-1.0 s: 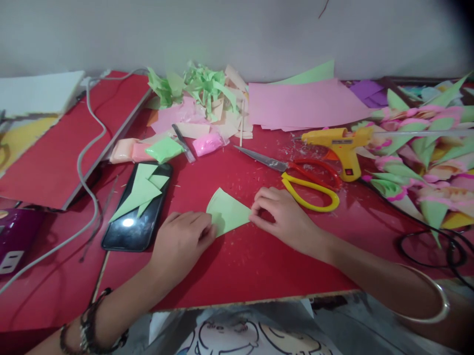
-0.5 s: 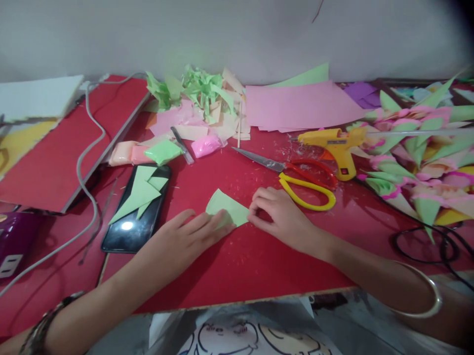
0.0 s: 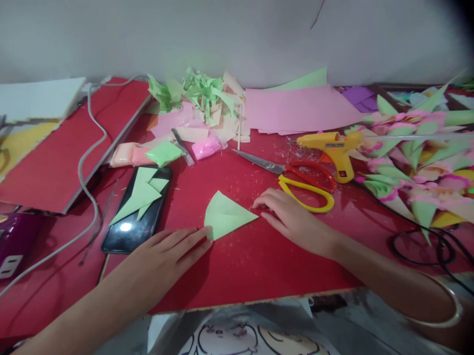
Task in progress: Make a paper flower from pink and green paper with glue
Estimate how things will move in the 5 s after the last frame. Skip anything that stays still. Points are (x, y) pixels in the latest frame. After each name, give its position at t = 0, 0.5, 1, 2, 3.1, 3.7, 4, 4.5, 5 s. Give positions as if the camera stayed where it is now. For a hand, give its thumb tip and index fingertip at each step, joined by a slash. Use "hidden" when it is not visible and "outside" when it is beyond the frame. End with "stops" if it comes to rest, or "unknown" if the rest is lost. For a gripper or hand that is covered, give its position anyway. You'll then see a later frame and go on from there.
green paper piece folded into a cone: (226, 215) (223, 212) (245, 211) (245, 224) (239, 228) (240, 228) (238, 228) (243, 229) (244, 229)
left hand: (181, 260)/(210, 245) (216, 249)/(222, 230) (235, 240)/(233, 236) (236, 267)/(234, 248) (223, 243)/(210, 255) (216, 250)/(237, 231) (217, 251)/(237, 225) (219, 251)/(237, 218) (214, 250)/(236, 216)
right hand: (263, 212)/(255, 212) (248, 215)/(247, 216) (265, 250)/(254, 249) (251, 247)/(248, 247) (242, 227)/(255, 229) (245, 230)/(243, 217) (242, 259)/(224, 253) (271, 247)/(253, 237) (284, 232)/(274, 225)

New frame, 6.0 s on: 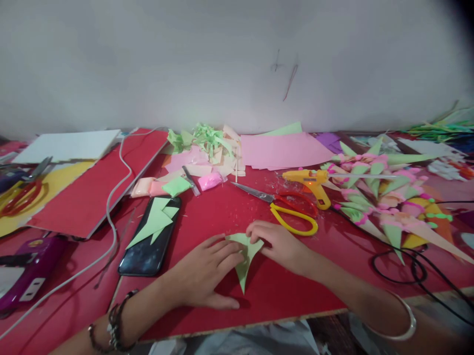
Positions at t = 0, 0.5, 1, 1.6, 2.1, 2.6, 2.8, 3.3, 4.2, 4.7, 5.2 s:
green paper piece folded into a cone: (246, 252) (254, 242) stops
yellow hot glue gun: (310, 181) (310, 181) (312, 176) (319, 217) (305, 233) (304, 235) (303, 232) (299, 222) (292, 209) (290, 208) (290, 203)
left hand: (244, 312)/(245, 263) (250, 295)/(259, 257) (247, 283)/(259, 255) stops
right hand: (257, 244)/(252, 249) (325, 197)/(332, 192) (325, 189)/(327, 178) (311, 236)/(337, 230) (319, 241)/(323, 243) (320, 241)/(329, 247) (319, 241)/(328, 246) (316, 233)/(323, 235) (304, 221)/(310, 217) (302, 221)/(307, 212) (303, 217)/(303, 205)

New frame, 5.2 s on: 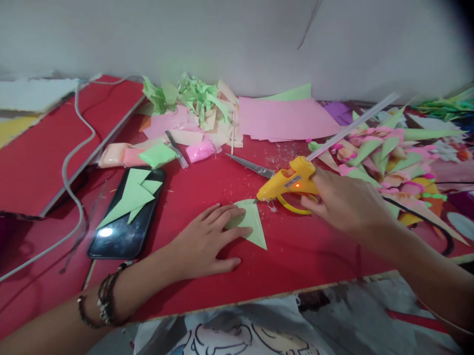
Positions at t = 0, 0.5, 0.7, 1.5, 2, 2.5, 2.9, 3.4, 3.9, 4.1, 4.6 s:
green paper piece folded into a cone: (250, 221) (251, 221) (251, 221) (250, 220) (247, 219) (252, 223) (231, 175) (240, 198) (241, 212) (238, 213) (246, 199)
yellow hot glue gun: (292, 179) (294, 190) (292, 183) (320, 168) (317, 149) stops
left hand: (239, 260)/(250, 233) (240, 260)/(251, 233) (240, 260)/(251, 233) (239, 261)/(251, 234) (235, 242)/(241, 212) (234, 224)/(230, 213) (232, 195)/(230, 200) (232, 201)/(219, 217) (230, 211)/(230, 218) (232, 211)/(232, 219) (245, 219)/(239, 215)
right hand: (304, 195)/(306, 182) (309, 207)/(313, 196) (304, 199)/(308, 187) (313, 190)/(341, 191) (318, 161)/(315, 163) (318, 180)/(311, 177) (282, 174)/(271, 176) (249, 206)/(239, 214) (249, 213)/(242, 222) (241, 219)/(241, 223) (239, 207)/(240, 207)

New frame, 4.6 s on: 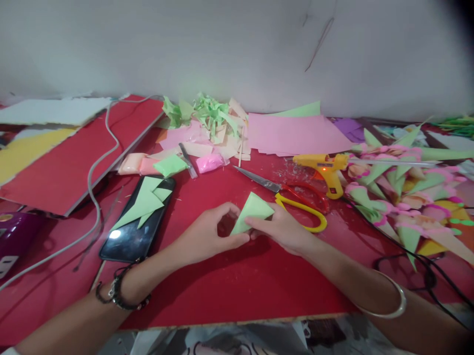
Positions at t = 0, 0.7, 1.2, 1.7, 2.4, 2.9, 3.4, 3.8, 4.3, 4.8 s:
green paper piece folded into a cone: (251, 212) (250, 209) (250, 207) (252, 206) (252, 207) (252, 209) (258, 203) (258, 201) (249, 215) (249, 223)
left hand: (248, 232)/(243, 227) (236, 210)/(232, 217) (229, 204)/(226, 212) (225, 200)/(224, 210) (218, 198)/(218, 205) (227, 202)/(227, 211) (231, 208)/(229, 220) (219, 196)/(213, 209) (234, 211)/(231, 218) (244, 229)/(230, 242)
right hand: (243, 220)/(244, 220) (245, 213)/(244, 224) (247, 211)/(248, 225) (248, 210)/(250, 224) (249, 209)/(251, 223) (247, 212)/(249, 222) (262, 196)/(259, 213) (267, 193)/(264, 212) (247, 218)/(254, 226) (247, 215)/(250, 227)

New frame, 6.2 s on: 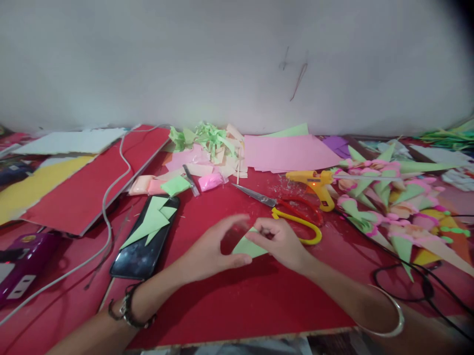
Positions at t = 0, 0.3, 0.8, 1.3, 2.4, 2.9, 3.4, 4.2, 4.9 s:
green paper piece folded into a cone: (250, 246) (251, 243) (250, 232) (248, 244) (216, 180) (204, 151) (226, 173) (227, 177) (224, 187)
scissors with red and yellow handles: (278, 206) (278, 206) (278, 206) (278, 206) (285, 202) (277, 213) (274, 212) (276, 217) (271, 221)
left hand: (249, 253)/(248, 228) (243, 249)/(240, 273) (194, 235)/(192, 247) (248, 259)/(253, 249) (216, 189)/(211, 205) (208, 159)/(206, 173) (230, 178)/(220, 194) (232, 185)/(221, 198) (240, 195)/(236, 194)
right hand: (247, 231)/(262, 241) (249, 228)/(266, 239) (258, 217)/(275, 229) (248, 230)/(264, 243) (281, 216)/(283, 207) (267, 242)/(268, 204) (267, 239)/(270, 207) (267, 237)/(276, 227) (265, 240)/(274, 233)

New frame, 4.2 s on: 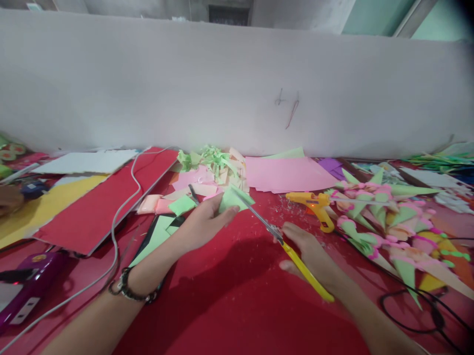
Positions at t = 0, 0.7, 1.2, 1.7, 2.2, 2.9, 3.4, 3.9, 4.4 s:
green paper piece folded into a cone: (234, 200) (231, 209) (211, 198) (188, 204) (166, 210) (162, 231) hidden hidden hidden
scissors with red and yellow handles: (280, 239) (275, 242) (271, 243) (263, 250) (270, 241) (270, 241) (266, 241) stops
pink paper sheet: (289, 174) (289, 174) (289, 174) (289, 174) (289, 174) (289, 174) (289, 174) (292, 171) (297, 150)
left hand: (239, 208)/(228, 220) (246, 217)/(242, 216) (219, 188)/(213, 202) (200, 157)/(196, 140) (175, 219)/(175, 219) (169, 234)/(154, 229) (218, 203)/(209, 212) (254, 187)/(255, 180) (256, 143)/(254, 145)
right hand: (272, 258)/(280, 249) (269, 262)/(278, 254) (268, 254)/(280, 255) (260, 260)/(273, 255) (273, 249)/(282, 249) (273, 249)/(282, 249) (274, 250)/(278, 245) stops

